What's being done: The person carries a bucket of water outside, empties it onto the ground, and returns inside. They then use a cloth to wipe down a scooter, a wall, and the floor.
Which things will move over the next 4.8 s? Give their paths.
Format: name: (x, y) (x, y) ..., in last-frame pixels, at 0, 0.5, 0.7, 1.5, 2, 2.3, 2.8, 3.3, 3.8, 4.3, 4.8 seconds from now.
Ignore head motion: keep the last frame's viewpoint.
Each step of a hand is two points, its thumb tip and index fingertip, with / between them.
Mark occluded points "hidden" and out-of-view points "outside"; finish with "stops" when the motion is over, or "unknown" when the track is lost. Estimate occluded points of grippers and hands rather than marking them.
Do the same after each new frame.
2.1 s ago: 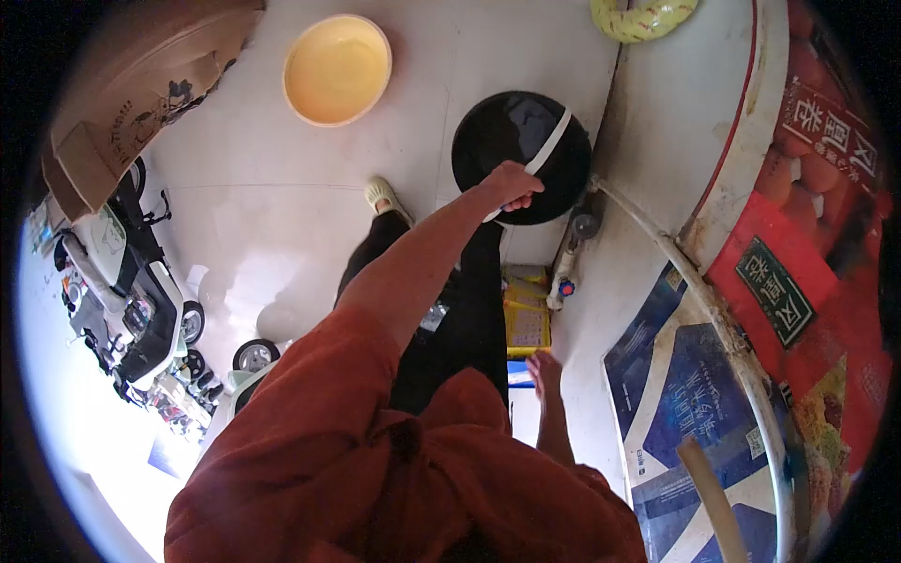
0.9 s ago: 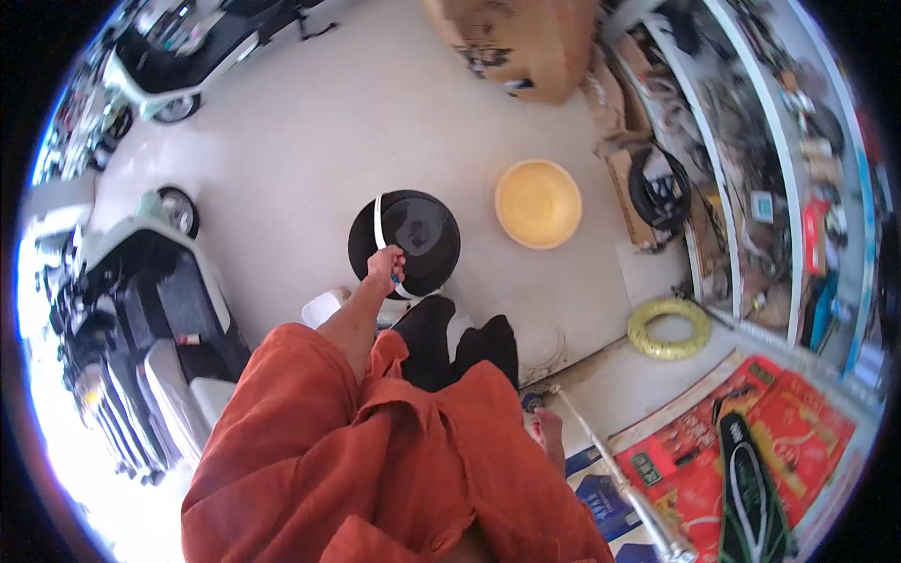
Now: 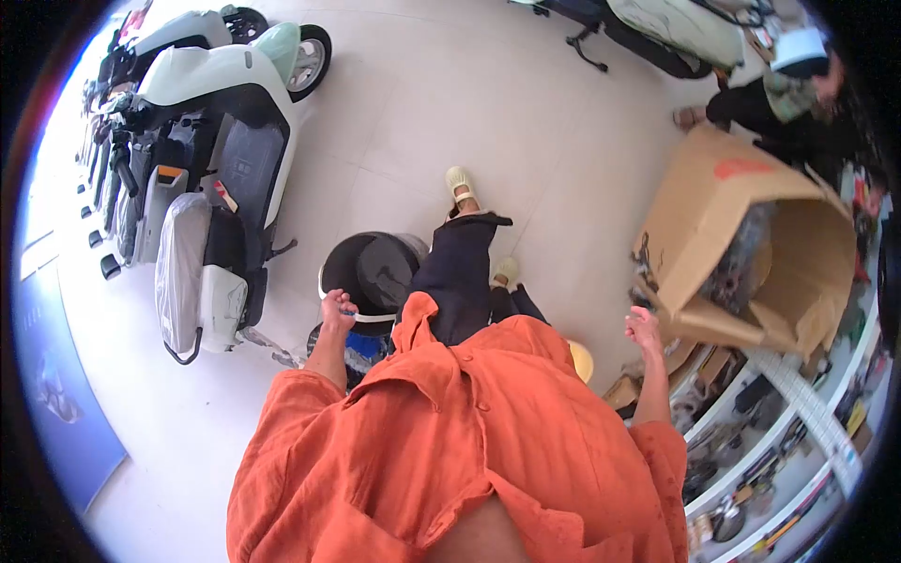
black bucket with white handle: (374, 279) (342, 200) (335, 156) (328, 89) (311, 61) (294, 44) (278, 6) outside outside outside outside
left hand: (341, 290)/(337, 298) (318, 235)/(315, 240) (311, 194)/(309, 198) (335, 102)/(335, 104) (327, 55)/(327, 54) (305, 36)/(305, 33) outside outside outside outside outside
right hand: (628, 317)/(632, 309) (597, 103)/(593, 104) outside/(516, 1) outside outside outside outside outside unknown

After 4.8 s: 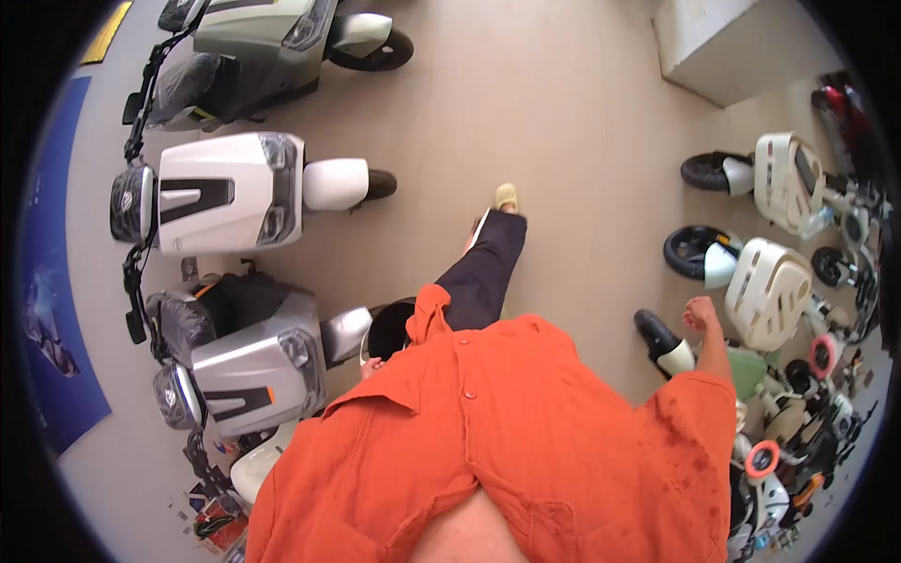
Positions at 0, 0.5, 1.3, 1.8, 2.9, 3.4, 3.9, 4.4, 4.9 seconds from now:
black bucket with white handle: (390, 328) (416, 160) outside outside outside hidden hidden hidden hidden
left hand: (379, 356)/(376, 364) (388, 191)/(383, 199) outside outside outside unknown
right hand: (689, 308)/(684, 309) (714, 135)/(711, 136) outside outside unknown

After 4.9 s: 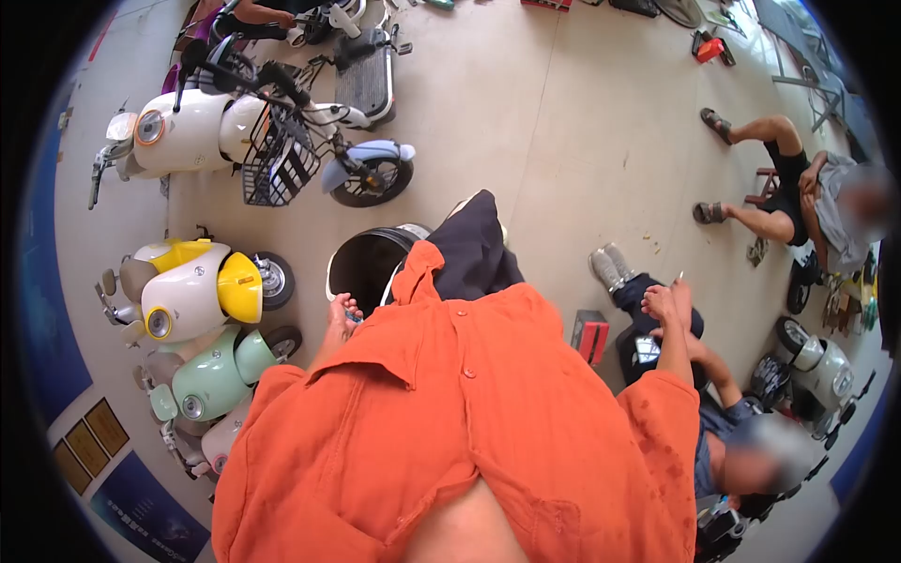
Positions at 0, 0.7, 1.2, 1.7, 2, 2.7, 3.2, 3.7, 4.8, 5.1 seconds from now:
black bucket with white handle: (373, 266) (438, 99) outside outside outside outside outside hidden hidden hidden
left hand: (348, 291)/(344, 298) (408, 123)/(406, 128) (405, 4)/(404, 4) outside outside outside outside unknown
right hand: (648, 295)/(645, 293) (690, 65)/(688, 70) outside outside outside outside unknown

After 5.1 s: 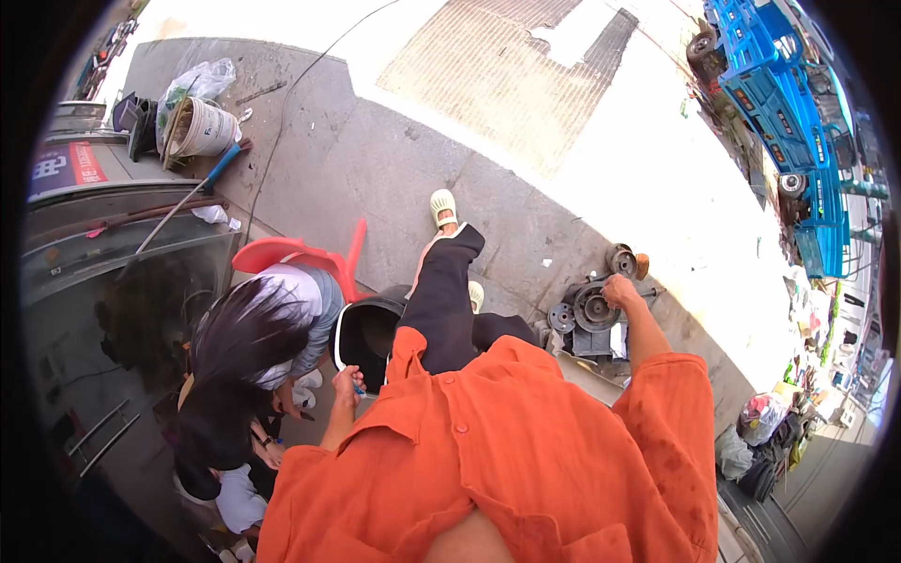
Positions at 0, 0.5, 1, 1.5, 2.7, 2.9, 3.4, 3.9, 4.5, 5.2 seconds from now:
black bucket with white handle: (370, 334) (344, 185) (315, 17) outside outside outside outside outside outside outside
left hand: (357, 367)/(354, 373) (330, 206)/(327, 211) (308, 24)/(306, 26) outside outside outside outside outside outside outside
right hand: (607, 290)/(609, 295) (646, 173)/(651, 169) (553, 55)/(553, 56) outside outside outside outside outside outside outside

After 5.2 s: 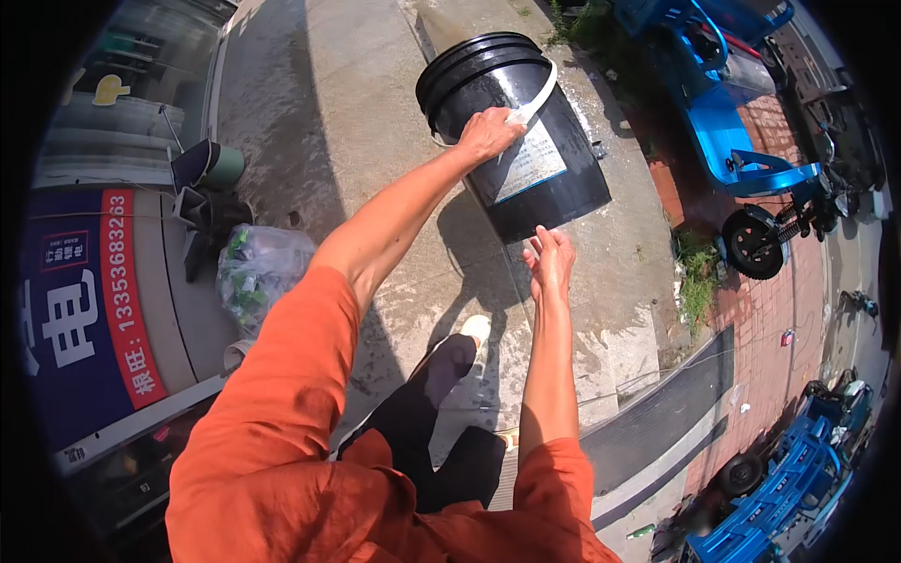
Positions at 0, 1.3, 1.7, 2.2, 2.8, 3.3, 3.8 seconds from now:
black bucket with white handle: (512, 137) (618, 492) (599, 415) (513, 379) (545, 504) outside outside
left hand: (522, 129)/(511, 128) (637, 469)/(621, 475) (608, 381)/(598, 387) (538, 333)/(529, 346) (566, 506)/(551, 514) outside outside
right hand: (541, 230)/(546, 231) (577, 520)/(579, 514) outside (404, 551)/(399, 551) outside/(398, 560) outside outside

